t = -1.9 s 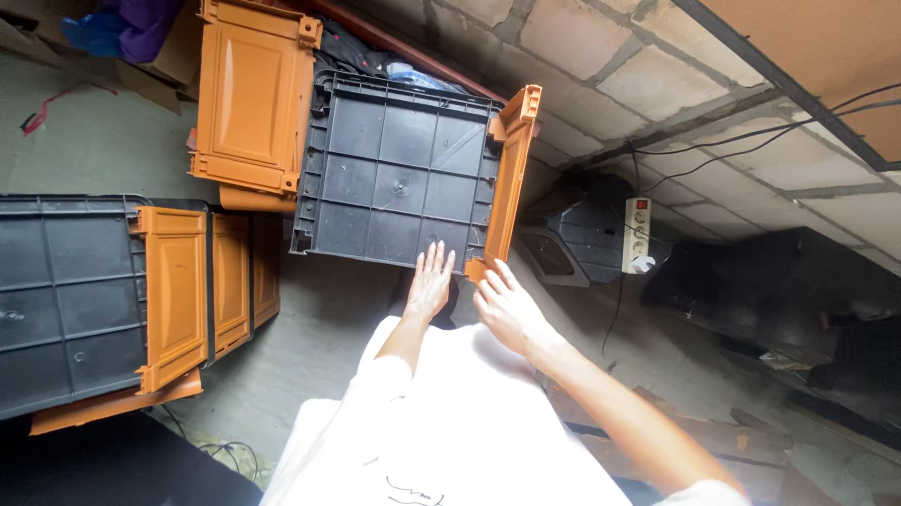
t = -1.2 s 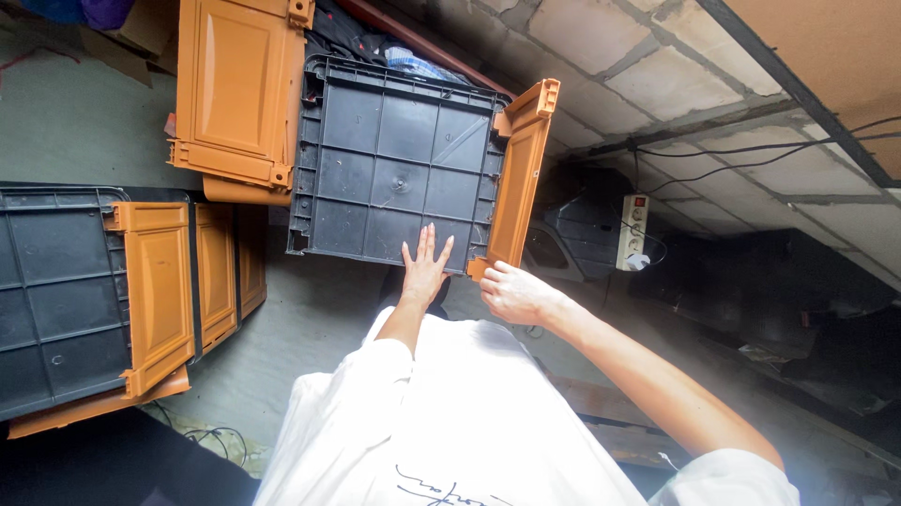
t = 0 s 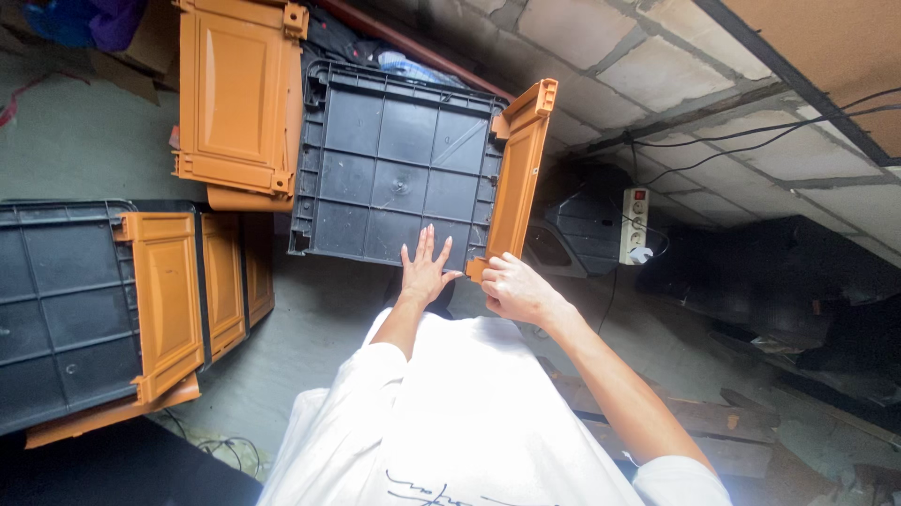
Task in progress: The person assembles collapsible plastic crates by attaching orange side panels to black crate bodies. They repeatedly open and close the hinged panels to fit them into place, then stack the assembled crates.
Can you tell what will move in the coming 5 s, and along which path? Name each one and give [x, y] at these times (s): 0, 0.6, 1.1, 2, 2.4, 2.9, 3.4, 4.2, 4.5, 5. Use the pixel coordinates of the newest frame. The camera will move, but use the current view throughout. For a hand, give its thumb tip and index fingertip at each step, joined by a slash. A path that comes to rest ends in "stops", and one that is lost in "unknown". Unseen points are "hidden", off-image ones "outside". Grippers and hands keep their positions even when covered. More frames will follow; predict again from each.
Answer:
black square ribbed crate base: [398, 169] [398, 166] [399, 168] [359, 131] [364, 123] [401, 120] [378, 103] [384, 122] stops
orange side panel with white sticker: [517, 183] [527, 160] [540, 183] [475, 229] [473, 242] [489, 256] [473, 259] [473, 264] [472, 262] [471, 270]
left hand: [460, 273]/[450, 236] [459, 272]/[451, 266] [439, 282]/[434, 273] [390, 261]/[354, 209] [369, 222]/[359, 186] [403, 238]/[387, 199] [392, 187]/[367, 168] [382, 201]/[361, 183] stops
right hand: [490, 294]/[493, 292] [488, 264]/[505, 268] [498, 255]/[519, 269] [555, 177]/[551, 208] [551, 206]/[548, 234] [492, 262]/[498, 248] [423, 284]/[434, 275] [426, 296]/[439, 284] stops

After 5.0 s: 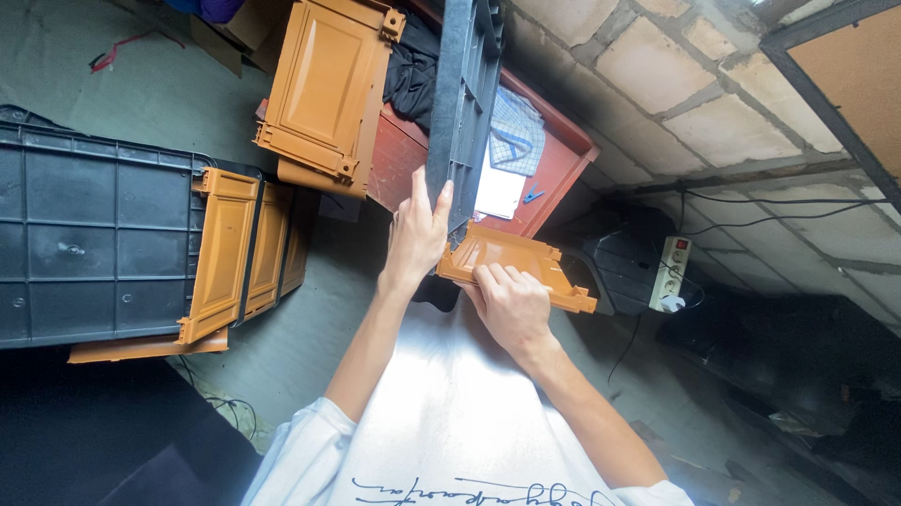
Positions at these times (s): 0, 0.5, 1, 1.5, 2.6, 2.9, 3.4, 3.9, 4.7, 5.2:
black square ribbed crate base: [465, 112] [466, 106] [474, 109] [476, 110] [440, 108] [418, 135] [468, 139] [480, 180] [470, 196] [463, 193]
orange side panel with white sticker: [515, 268] [518, 267] [517, 272] [513, 274] [496, 260] [494, 277] [585, 242] [594, 246] [588, 238] [591, 234]
left hand: [447, 183]/[432, 166] [453, 182]/[436, 161] [453, 180]/[440, 159] [451, 181]/[440, 161] [409, 192]/[389, 154] [389, 228]/[366, 198] [453, 245]/[447, 241] [472, 229]/[468, 225] [501, 221]/[546, 171] [498, 219]/[544, 170]
right hand: [465, 284]/[481, 279] [467, 283]/[485, 282] [462, 286]/[484, 285] [460, 287]/[479, 286] [593, 241]/[578, 258] [556, 257]/[542, 247] [630, 222]/[618, 208] [624, 232]/[616, 214] [607, 206]/[607, 202] [620, 191]/[613, 196]

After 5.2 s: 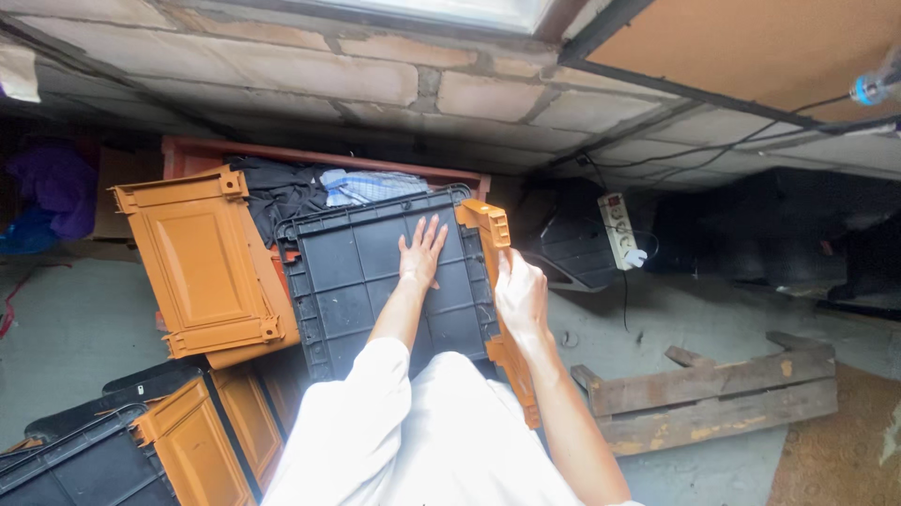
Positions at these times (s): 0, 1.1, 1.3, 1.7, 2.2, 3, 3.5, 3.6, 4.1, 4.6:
black square ribbed crate base: [389, 292] [390, 292] [390, 292] [390, 292] [390, 292] [390, 292] [390, 292] [390, 292] [390, 292] [407, 280]
orange side panel with white sticker: [504, 306] [589, 353] [601, 345] [560, 474] outside outside [95, 376] [109, 357] [156, 322] [171, 335]
left hand: [433, 294]/[445, 229] [428, 306]/[428, 318] [406, 318]/[431, 312] [439, 410]/[449, 378] [377, 467]/[374, 440] [201, 487]/[170, 459] [234, 370]/[202, 356] [243, 363]/[216, 350] [244, 362]/[259, 358] [262, 387]/[283, 382]
right hand: [505, 257]/[504, 257] [661, 325]/[650, 319] [683, 361]/[668, 337] [617, 397]/[600, 373] [545, 412]/[529, 400] outside [314, 498]/[334, 485] [328, 452]/[338, 460] [434, 351]/[426, 359] [456, 336]/[460, 325]

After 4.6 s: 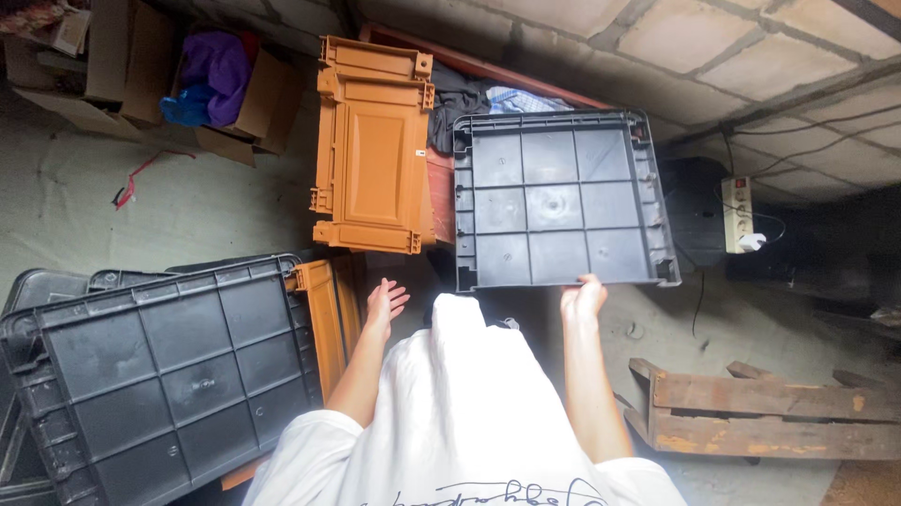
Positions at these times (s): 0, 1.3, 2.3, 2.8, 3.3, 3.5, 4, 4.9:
black square ribbed crate base: [556, 201] [496, 264] [509, 234] [517, 232] [594, 219] [574, 298] [553, 287] [556, 203]
left hand: [385, 275]/[397, 279] [403, 288]/[404, 249] [409, 274]/[421, 210] [413, 267]/[418, 209] [373, 214]/[411, 208] [424, 218]/[431, 250] [490, 262]/[483, 269] [446, 261]/[448, 254]
right hand: [582, 270]/[585, 262] [535, 343]/[526, 315] [607, 322]/[593, 309] [620, 306]/[610, 279] [656, 298]/[649, 264] [663, 319]/[640, 281] [660, 356]/[648, 329] [584, 290]/[584, 266]

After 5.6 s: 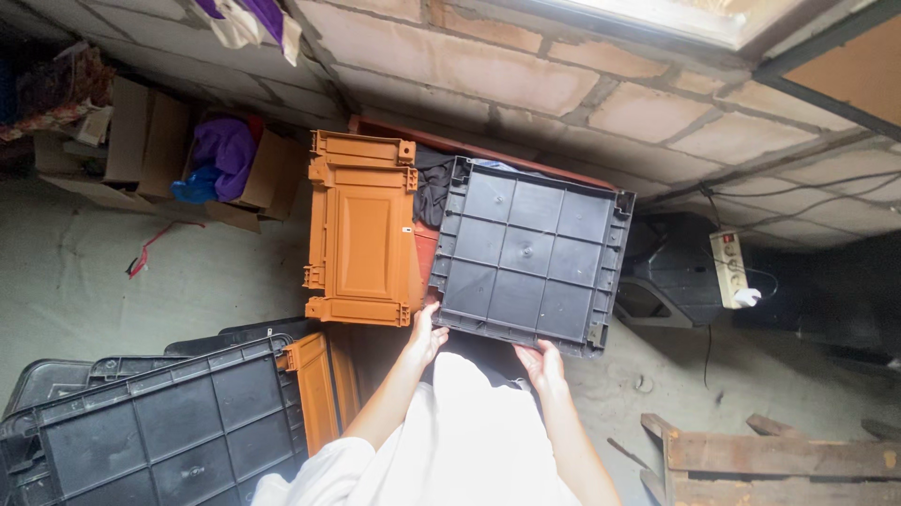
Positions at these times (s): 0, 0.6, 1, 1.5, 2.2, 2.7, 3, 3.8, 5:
orange side panel with white sticker: [363, 239] [363, 239] [363, 239] [363, 239] [363, 239] [355, 251] [392, 237] [463, 264] [395, 258]
orange side panel: [363, 148] [363, 148] [363, 148] [363, 148] [363, 148] [363, 148] [363, 148] [339, 233] [330, 269]
left hand: [437, 300]/[430, 304] [382, 341]/[391, 357] [355, 458]/[352, 443] [337, 483]/[328, 463] [358, 343]/[350, 333] [347, 328]/[341, 312] [339, 337]/[336, 325] [304, 295]/[297, 297] [332, 329]/[338, 328]
right hand: [540, 335]/[523, 333] [515, 312]/[509, 307] [456, 379]/[449, 369] [466, 410]/[463, 405] [418, 289]/[416, 281] [396, 270]/[396, 270] [439, 258]/[435, 257] [506, 301]/[499, 301] [435, 275]/[436, 273]

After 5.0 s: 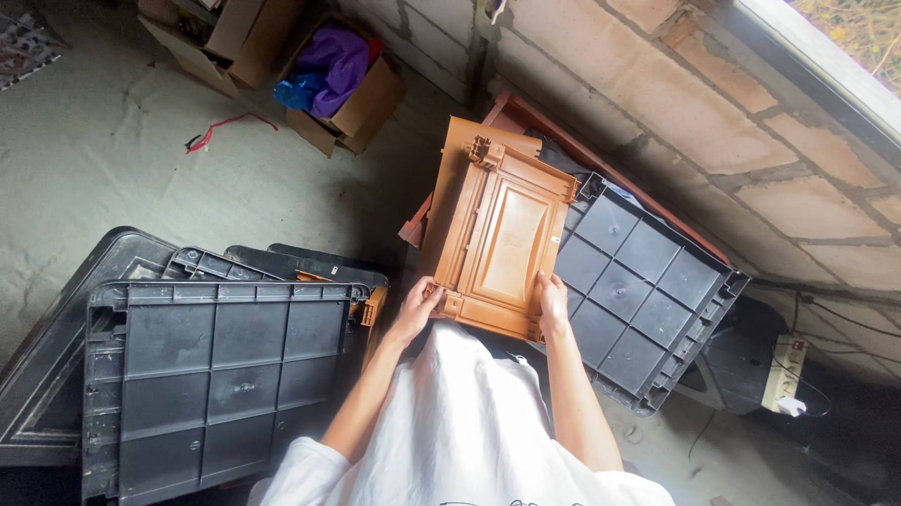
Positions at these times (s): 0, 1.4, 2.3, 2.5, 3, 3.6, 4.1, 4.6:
orange side panel with white sticker: [510, 242] [504, 226] [497, 224] [493, 223] [492, 215] [495, 223] stops
orange side panel: [469, 232] [453, 218] [450, 209] [446, 210] [448, 193] [454, 163] [454, 163] hidden
left hand: [439, 288]/[442, 289] [426, 302]/[420, 302] [442, 287]/[417, 274] [435, 277]/[417, 267] [438, 271]/[411, 248] [490, 339]/[489, 333] [539, 473]/[550, 433] outside
right hand: [542, 272]/[538, 270] [548, 271]/[550, 271] [518, 272]/[526, 266] [510, 276]/[517, 273] [537, 289]/[547, 280] [587, 425]/[588, 406] outside outside

